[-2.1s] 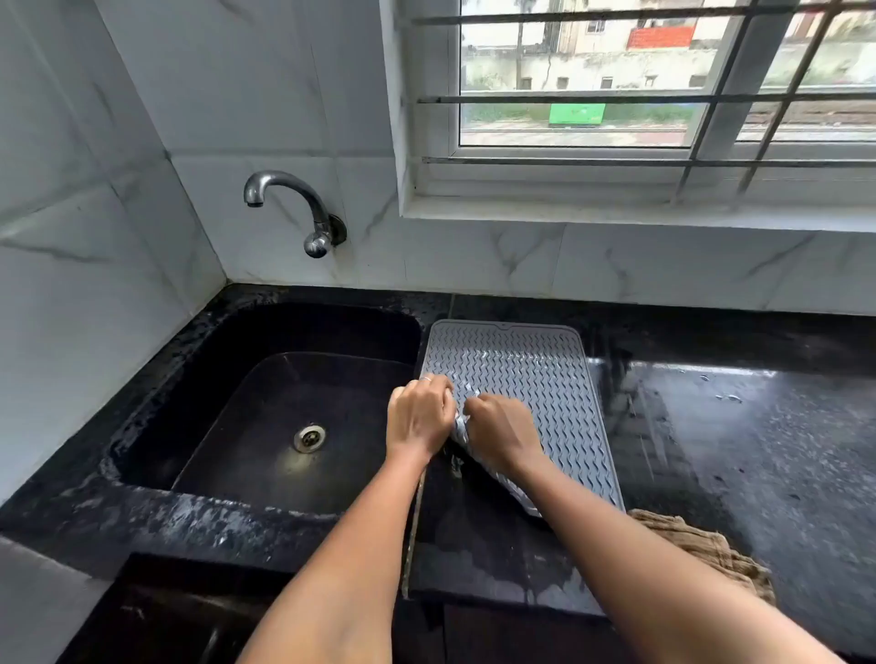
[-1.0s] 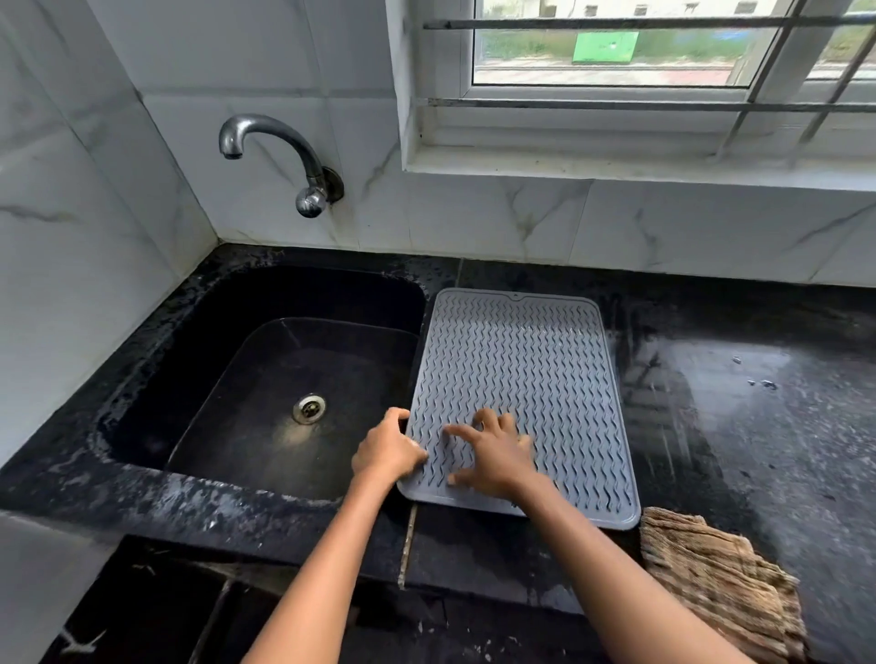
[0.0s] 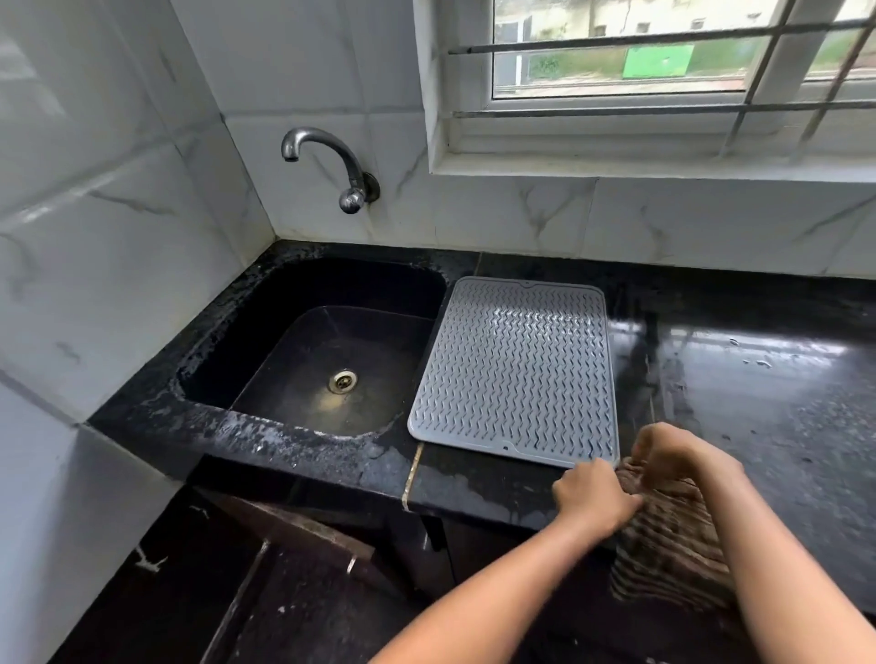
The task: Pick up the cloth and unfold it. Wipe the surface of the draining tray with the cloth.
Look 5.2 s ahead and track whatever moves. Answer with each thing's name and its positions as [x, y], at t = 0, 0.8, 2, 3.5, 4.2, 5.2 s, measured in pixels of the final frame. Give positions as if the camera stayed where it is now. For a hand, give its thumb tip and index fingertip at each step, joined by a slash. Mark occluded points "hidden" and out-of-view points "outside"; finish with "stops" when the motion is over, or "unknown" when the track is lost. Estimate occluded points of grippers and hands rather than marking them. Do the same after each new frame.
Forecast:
brown striped cloth: [668, 534] [558, 399] [482, 376] [597, 310] [594, 299] [605, 320]
left hand: [646, 495]/[612, 492] [551, 339]/[546, 333] [483, 301]/[462, 296] [552, 302]/[553, 283] [546, 308]/[550, 288] [543, 332]/[546, 310]
right hand: [642, 490]/[639, 468] [566, 375]/[546, 360] [475, 363]/[460, 330] [573, 306]/[573, 304] [573, 301]/[571, 298] [579, 324]/[571, 313]

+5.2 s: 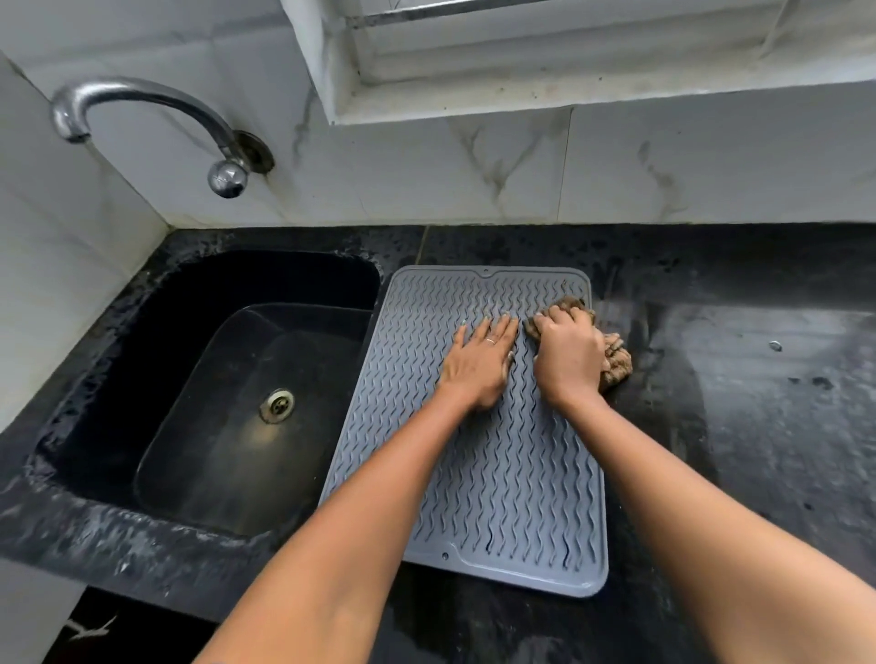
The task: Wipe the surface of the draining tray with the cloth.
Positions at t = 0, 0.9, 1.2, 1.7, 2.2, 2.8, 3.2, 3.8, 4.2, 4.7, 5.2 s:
brown striped cloth: [589, 345] [587, 435] [605, 506] [593, 588] [593, 472] [558, 295] [561, 320] [558, 300] [557, 375] [565, 346] [563, 340]
left hand: [507, 349]/[511, 314] [507, 387]/[513, 348] [507, 398]/[512, 355] [504, 427]/[508, 383] [509, 383]/[511, 366] [497, 296]/[503, 279] [495, 295]/[507, 271] [490, 301]/[497, 273] [487, 302]/[499, 270] [487, 331]/[499, 299] [476, 368]/[490, 326]
right hand: [554, 340]/[543, 321] [549, 429]/[535, 418] [548, 468]/[538, 476] [547, 567]/[534, 578] [539, 441]/[538, 456] [515, 282]/[509, 264] [518, 300]/[515, 303] [523, 285]/[520, 277] [522, 368]/[512, 375] [530, 347]/[519, 332] [532, 326]/[517, 310]

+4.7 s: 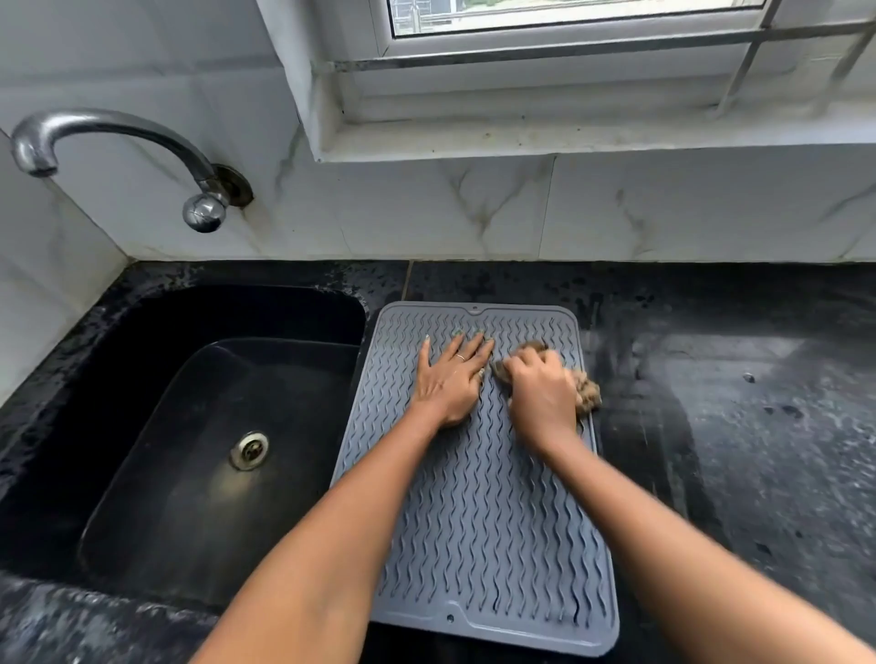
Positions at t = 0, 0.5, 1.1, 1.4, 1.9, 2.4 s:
brown striped cloth: [558, 381] [557, 375] [566, 437] [560, 456] [568, 454] [582, 576]
left hand: [478, 366]/[488, 333] [471, 405]/[483, 361] [469, 414]/[483, 369] [471, 429]/[475, 389] [462, 452]/[471, 405] [453, 449]/[470, 398]
right hand: [525, 382]/[511, 367] [527, 362]/[511, 346] [525, 404]/[515, 405] [523, 444]/[510, 434] [521, 441]/[506, 425] [500, 627]/[506, 602]

